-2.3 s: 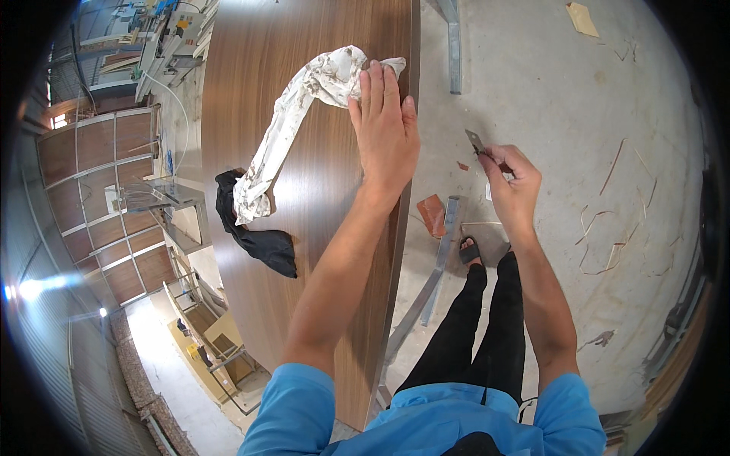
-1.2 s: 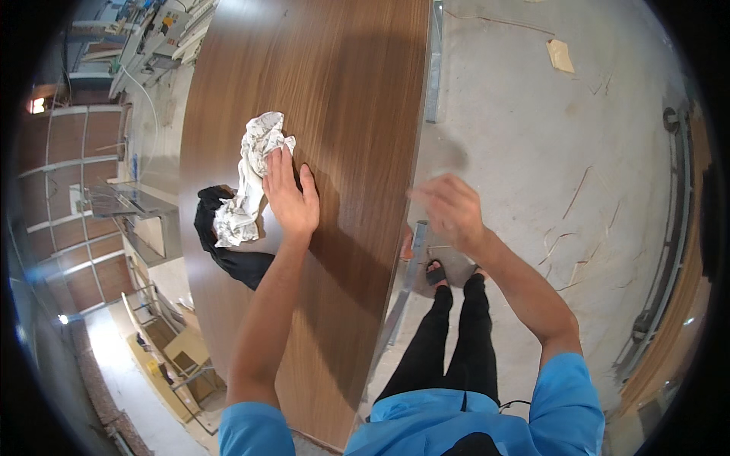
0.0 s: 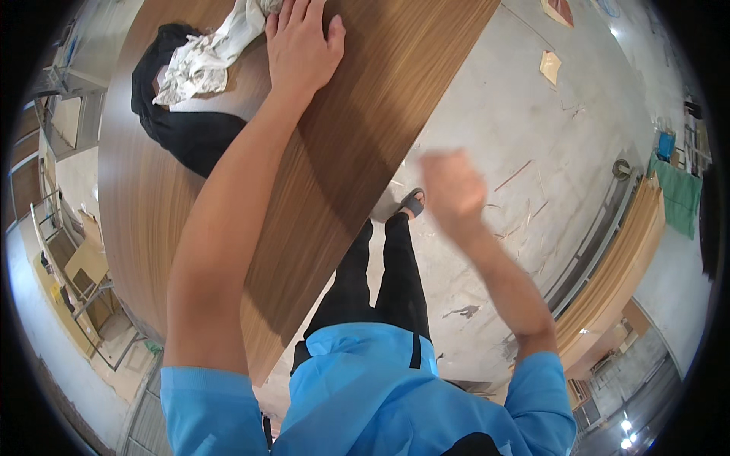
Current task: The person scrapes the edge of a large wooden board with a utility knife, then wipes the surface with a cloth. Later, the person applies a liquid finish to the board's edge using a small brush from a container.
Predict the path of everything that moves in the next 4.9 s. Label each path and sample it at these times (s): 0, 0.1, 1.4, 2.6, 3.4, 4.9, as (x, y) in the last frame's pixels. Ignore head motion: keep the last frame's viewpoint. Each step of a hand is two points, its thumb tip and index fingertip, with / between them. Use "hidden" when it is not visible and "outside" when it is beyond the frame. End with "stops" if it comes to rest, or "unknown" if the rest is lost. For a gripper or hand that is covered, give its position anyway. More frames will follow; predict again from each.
stained white cloth: (211, 55) (211, 55) (211, 55) (246, 26) outside hidden
black cloth: (182, 131) (182, 131) (182, 131) (186, 76) outside hidden
metal utility knife blade: hidden hidden (525, 106) (472, 32) outside outside
left hand: (341, 19)/outside (334, 20)/outside outside (249, 38)/(223, 28) outside unknown
right hand: (413, 191)/(407, 180) (442, 149)/(437, 136) (527, 111)/(527, 105) (495, 41)/(485, 24) outside outside

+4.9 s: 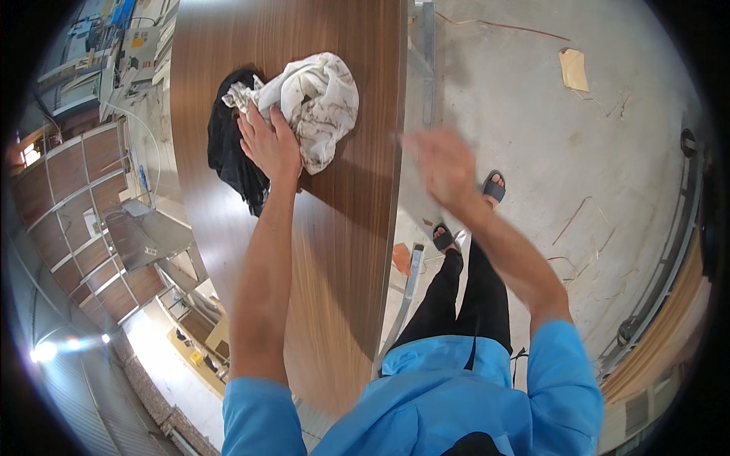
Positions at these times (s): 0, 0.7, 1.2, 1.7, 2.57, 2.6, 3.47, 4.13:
stained white cloth: hidden (307, 49) (307, 25) (282, 42) (284, 58) (284, 56) (299, 20) (317, 70)
black cloth: hidden (231, 142) (231, 142) (231, 142) (231, 142) (231, 142) (231, 142) (231, 126)
metal utility knife blade: (399, 137) (490, 244) (431, 46) (417, 128) (383, 277) (382, 281) (531, 121) outside
right hand: (413, 152)/(403, 142) (493, 249)/(495, 243) (442, 63)/(441, 54) (417, 15)/(409, 5) (405, 246)/(393, 235) (407, 275)/(391, 266) (537, 133)/(536, 131) outside

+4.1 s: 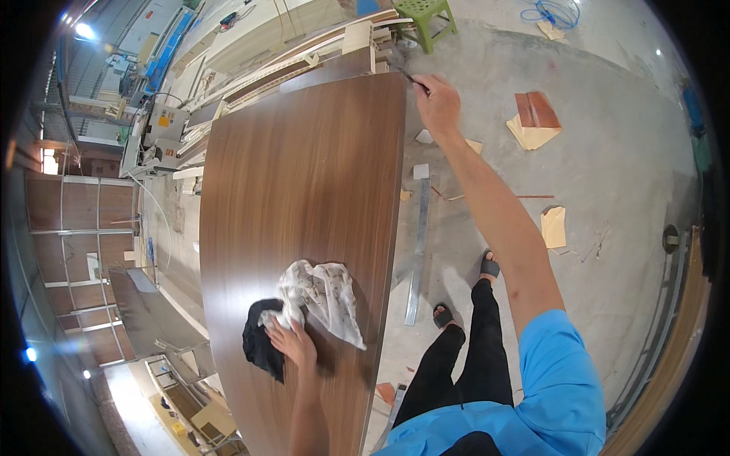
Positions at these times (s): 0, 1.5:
stained white cloth: (319, 294) (319, 272)
black cloth: (259, 340) (248, 283)
metal utility knife blade: (411, 79) (409, 177)
left hand: (291, 318)/(270, 316) (276, 259)/(255, 254)
right hand: (416, 85)/(414, 79) (421, 189)/(414, 178)

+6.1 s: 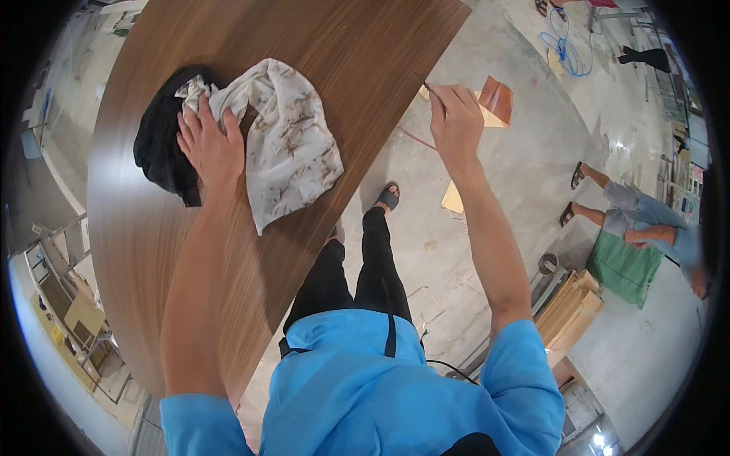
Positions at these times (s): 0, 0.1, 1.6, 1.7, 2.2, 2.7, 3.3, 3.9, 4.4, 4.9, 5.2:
stained white cloth: (285, 137) (285, 137) (248, 96) (248, 96) (248, 96) (248, 96) (248, 96) (273, 167) (309, 103) (323, 91) (367, 46)
black cloth: (162, 142) (161, 143) (160, 132) (160, 132) (160, 132) (160, 132) (160, 132) (161, 132) (179, 91) (191, 62) (235, 12)
metal utility knife blade: (423, 83) (422, 87) (487, 193) (496, 170) (413, 73) (451, 41) (489, 111) (466, 18) (439, 71) (438, 73) (449, 12)
left hand: (227, 113)/(202, 97) (228, 112)/(202, 96) (442, 9)/outside (442, 11)/outside (316, 82)/(301, 51) unknown
right hand: (430, 113)/(422, 101) (428, 112)/(421, 101) (486, 199)/(487, 195) (495, 174)/(495, 170) (424, 84)/(422, 74) (464, 42)/(461, 38) (490, 109)/(489, 105) (470, 33)/(469, 26) (450, 68)/(448, 62) (443, 88)/(439, 79) (460, 24)/(459, 18)

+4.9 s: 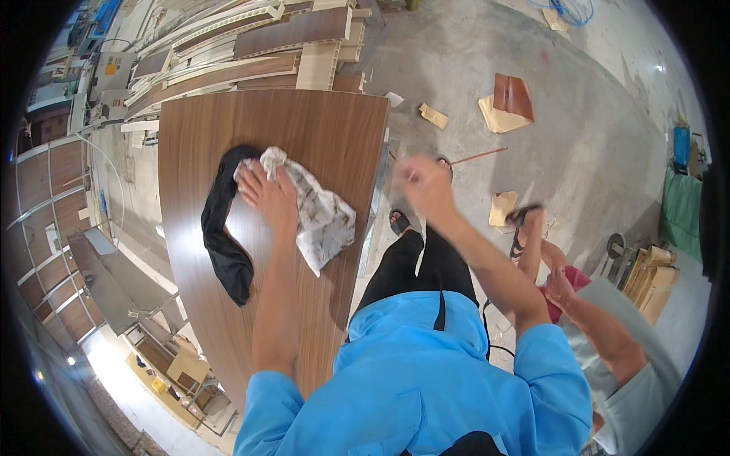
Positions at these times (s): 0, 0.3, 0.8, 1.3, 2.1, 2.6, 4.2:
stained white cloth: (317, 214) (330, 168) (327, 175) (329, 178) (325, 186) (325, 184) (327, 149)
black cloth: (221, 228) (227, 192) (228, 188) (227, 188) (225, 196) (225, 194) (234, 203)
metal utility knife blade: (395, 164) (384, 88) (387, 101) (403, 98) (390, 116) (394, 107) (554, 159)
left hand: (279, 164)/(251, 158) (291, 118)/(264, 111) (287, 131)/(261, 122) (287, 136)/(263, 124) (284, 137)/(259, 127) (283, 138)/(258, 126) (396, 101)/(385, 90)
right hand: (403, 178)/(397, 170) (401, 94)/(396, 87) (398, 98)/(390, 95) (410, 98)/(402, 99) (402, 119)/(398, 111) (401, 121)/(399, 116) (554, 164)/(553, 157)

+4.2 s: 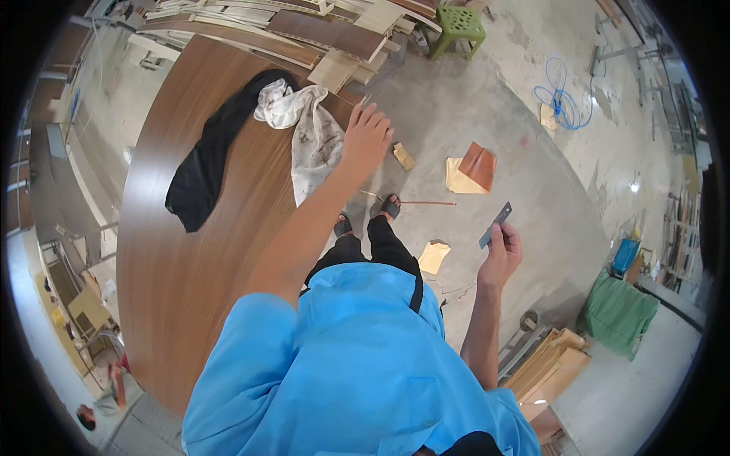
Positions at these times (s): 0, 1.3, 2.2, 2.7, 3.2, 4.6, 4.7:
stained white cloth: (310, 135) (310, 135) (310, 135) (275, 246) (217, 253) (164, 287) (164, 273)
black cloth: (211, 154) (211, 154) (218, 134) (260, 218) (222, 283) (178, 315) (174, 304)
metal utility knife blade: (497, 222) (374, 59) (358, 31) hidden hidden (567, 176) (562, 173)
left hand: (390, 130)/(385, 117) (265, 251)/(243, 262) (213, 141)/(183, 156) (257, 248)/(249, 245) (237, 270)/(233, 271) (165, 291)/(163, 288) (159, 281)/(160, 278)
right hand: (497, 226)/(497, 221) (368, 47)/(364, 41) (363, 37)/(365, 29) (408, 21)/(408, 13) (473, 38)/(479, 42) (569, 176)/(568, 176) (563, 174)/(561, 174)

